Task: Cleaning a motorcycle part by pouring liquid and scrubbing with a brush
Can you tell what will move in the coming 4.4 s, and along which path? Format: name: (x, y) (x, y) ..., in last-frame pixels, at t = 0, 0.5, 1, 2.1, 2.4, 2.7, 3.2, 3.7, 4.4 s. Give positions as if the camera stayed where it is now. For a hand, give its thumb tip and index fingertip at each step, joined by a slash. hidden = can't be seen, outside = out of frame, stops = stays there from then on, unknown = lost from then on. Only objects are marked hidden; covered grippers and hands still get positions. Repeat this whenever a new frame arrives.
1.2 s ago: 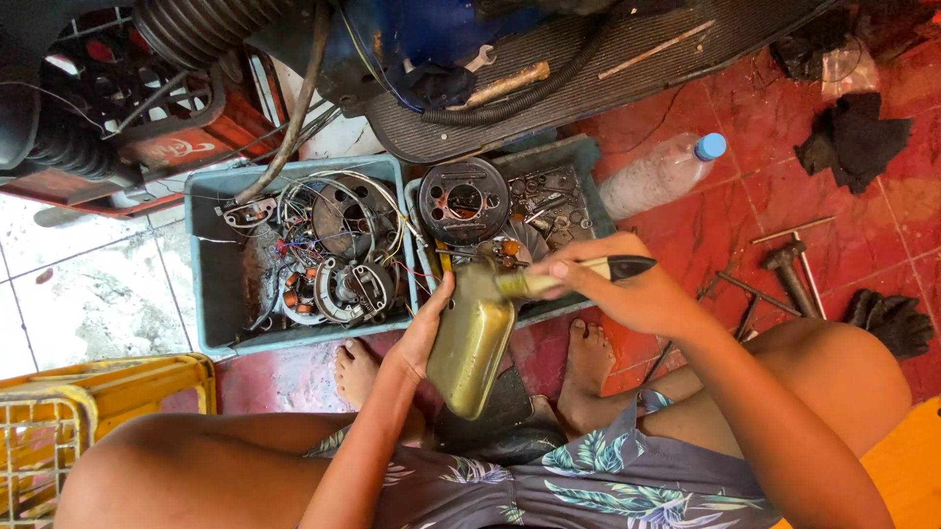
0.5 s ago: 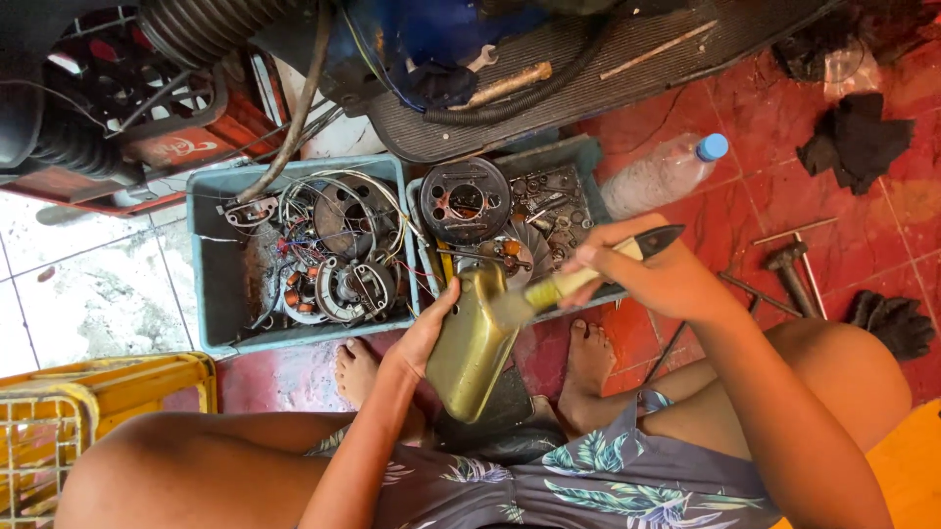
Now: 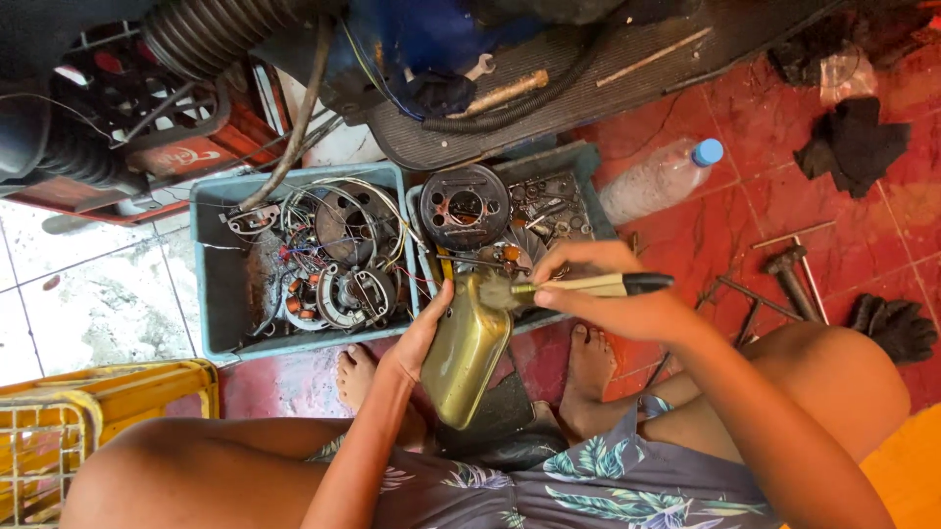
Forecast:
gold metal engine cover: (466, 350) (468, 354) (475, 354) (476, 348) (480, 349) (479, 347) (479, 342) (478, 335) (470, 311)
paintbrush with cream and black handle: (578, 288) (583, 291) (571, 276) (581, 279) (581, 276) (576, 274) (578, 280) (575, 283) (507, 388)
left hand: (455, 282)/(483, 301) (457, 291)/(482, 311) (470, 288)/(493, 320) (470, 296)/(487, 316) (477, 296)/(492, 315) (470, 297)/(488, 312) (475, 290)/(489, 305) (481, 285)/(489, 322) (450, 253)/(479, 291)
right hand: (539, 290)/(527, 283) (550, 291)/(532, 293) (535, 278)/(518, 273) (545, 281)/(532, 281) (549, 270)/(532, 267) (543, 268)/(531, 267) (545, 278)/(532, 283) (545, 291)/(536, 295) (485, 390)/(465, 389)

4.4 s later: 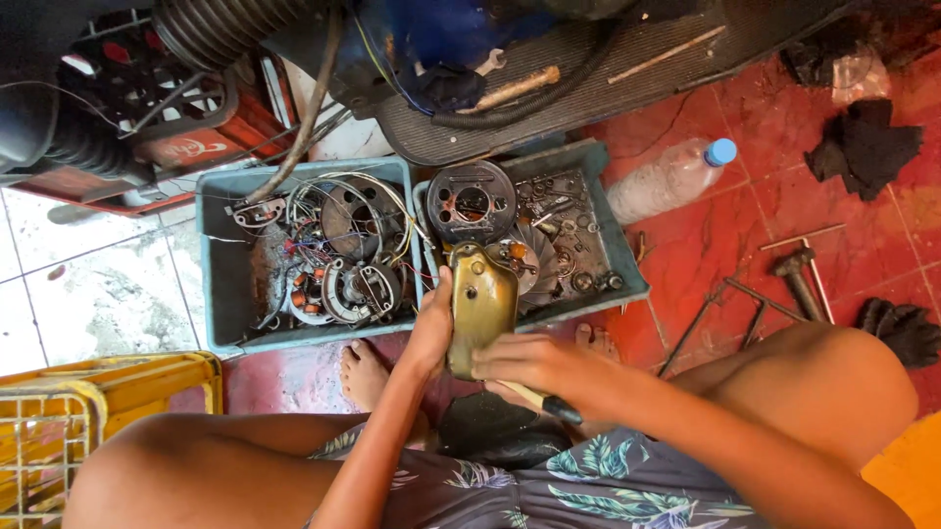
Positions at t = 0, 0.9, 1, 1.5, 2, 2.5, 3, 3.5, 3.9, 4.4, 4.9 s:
gold metal engine cover: (481, 309) (471, 317) (468, 321) (473, 324) (474, 320) (471, 322) (467, 320) (482, 321) (478, 324) (480, 331) (471, 313)
paintbrush with cream and black handle: (519, 388) (541, 327) (522, 386) (526, 385) (542, 340) (553, 301) (528, 375) (510, 407) (516, 390) (560, 324) (521, 382)
left hand: (462, 250)/(490, 289) (474, 276)/(498, 302) (472, 278)/(463, 316) (478, 286)/(487, 321) (474, 281)/(487, 314) (470, 280)/(483, 314) (469, 277)/(488, 312) (457, 271)/(483, 293) (458, 272)/(486, 288) (460, 281)/(485, 296) (444, 265)/(485, 281)
right hand: (497, 389)/(477, 387) (514, 325)/(498, 302) (488, 381)/(476, 370) (490, 388)/(472, 391) (507, 337)/(490, 340) (525, 297)/(512, 293) (503, 359)/(476, 360) (497, 417)/(473, 394) (496, 400)/(473, 388) (530, 332)/(523, 324) (504, 397)/(477, 372)

